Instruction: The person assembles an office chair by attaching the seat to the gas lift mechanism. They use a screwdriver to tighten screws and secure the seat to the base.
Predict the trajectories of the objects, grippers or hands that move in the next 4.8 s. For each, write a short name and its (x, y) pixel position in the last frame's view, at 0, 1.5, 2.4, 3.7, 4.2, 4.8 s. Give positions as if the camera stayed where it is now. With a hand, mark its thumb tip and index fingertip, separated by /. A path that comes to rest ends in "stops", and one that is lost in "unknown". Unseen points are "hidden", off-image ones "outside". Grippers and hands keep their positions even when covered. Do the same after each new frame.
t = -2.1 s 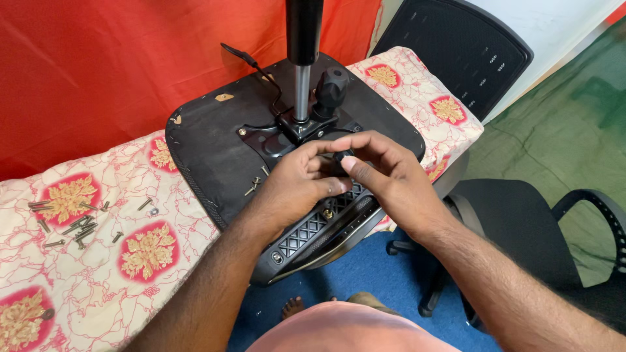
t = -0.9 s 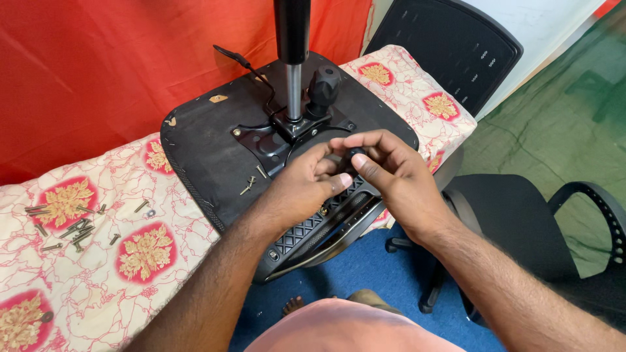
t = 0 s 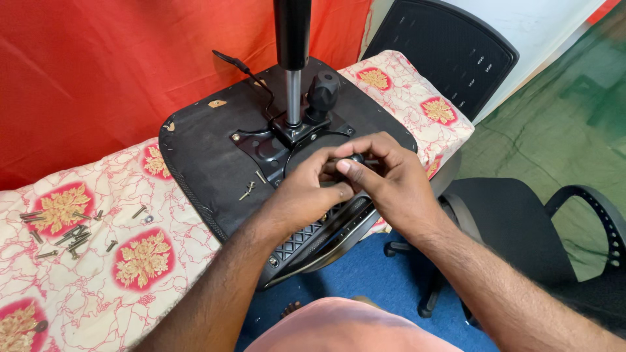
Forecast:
left hand: (352, 186)/(354, 157) (347, 188)/(346, 161) (347, 175)/(347, 150) (351, 183)/(349, 160) (348, 179)/(349, 160) (346, 184)/(347, 160)
right hand: (344, 167)/(341, 156) (348, 165)/(345, 154) (358, 152)/(344, 142) (346, 159)/(349, 148) (349, 152)/(346, 145) (344, 159)/(345, 145)

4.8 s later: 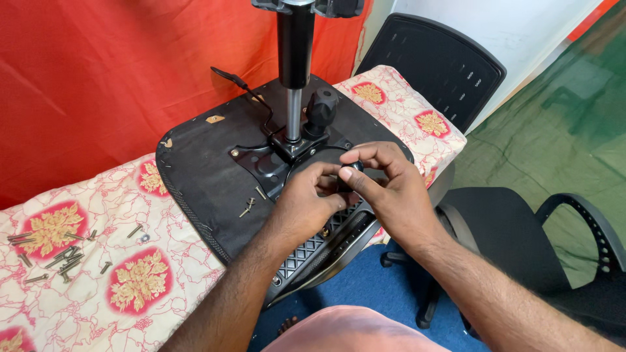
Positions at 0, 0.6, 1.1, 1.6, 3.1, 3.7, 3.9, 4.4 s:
black-handled screwdriver: (349, 174) (351, 174) (353, 173) (353, 174) (348, 169) (352, 167) (350, 169) (339, 164)
left hand: (347, 198)/(347, 175) (352, 196)/(350, 175) (352, 189)/(349, 168) (352, 192)/(350, 169) (332, 181)/(331, 157) (346, 195)/(342, 165) (351, 198)/(351, 172) (349, 201)/(334, 189)
right hand: (346, 175)/(346, 161) (348, 176)/(349, 164) (351, 175)/(351, 163) (351, 172)/(352, 165) (358, 166)/(346, 153) (347, 172)/(345, 156) (344, 174)/(347, 156) (338, 176)/(331, 157)

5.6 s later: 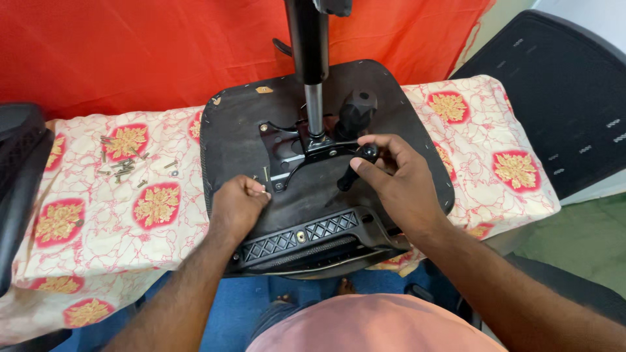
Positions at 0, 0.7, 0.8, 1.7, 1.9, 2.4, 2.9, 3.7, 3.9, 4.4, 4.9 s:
black-handled screwdriver: (359, 163) (278, 187) (255, 197) (263, 219) (258, 220) (263, 220) (246, 217) (235, 208) (233, 208) stops
left hand: (266, 196)/(258, 193) (238, 224)/(241, 216) (234, 231)/(242, 217) (246, 240)/(264, 230) (241, 241)/(263, 227) (243, 241)/(264, 230) (240, 235)/(258, 205) (238, 233)/(253, 198) (231, 226)/(252, 195) (228, 224)/(247, 194) (230, 228)/(252, 194)
right hand: (355, 164)/(359, 144) (270, 191)/(280, 169) (248, 199)/(256, 177) (232, 230)/(250, 204) (231, 229)/(247, 205) (236, 226)/(256, 212) (228, 226)/(236, 203) (226, 207)/(229, 195) (231, 202)/(230, 192) stops

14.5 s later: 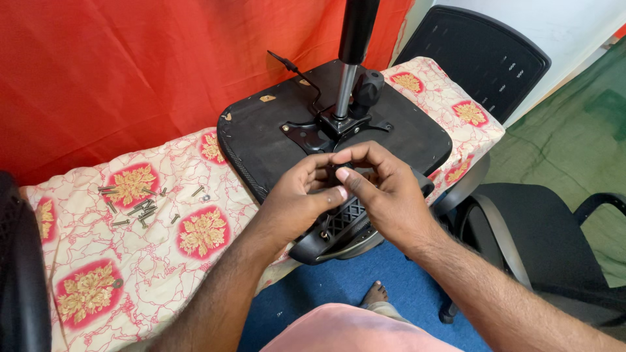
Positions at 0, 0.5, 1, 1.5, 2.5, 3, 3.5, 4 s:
right hand: (340, 174)/(336, 163) (339, 177)/(334, 169) (336, 179)/(328, 173) (337, 179)/(332, 176) (338, 176)/(332, 171) (342, 175)/(333, 166) (343, 174)/(335, 161) (345, 172)/(337, 163)

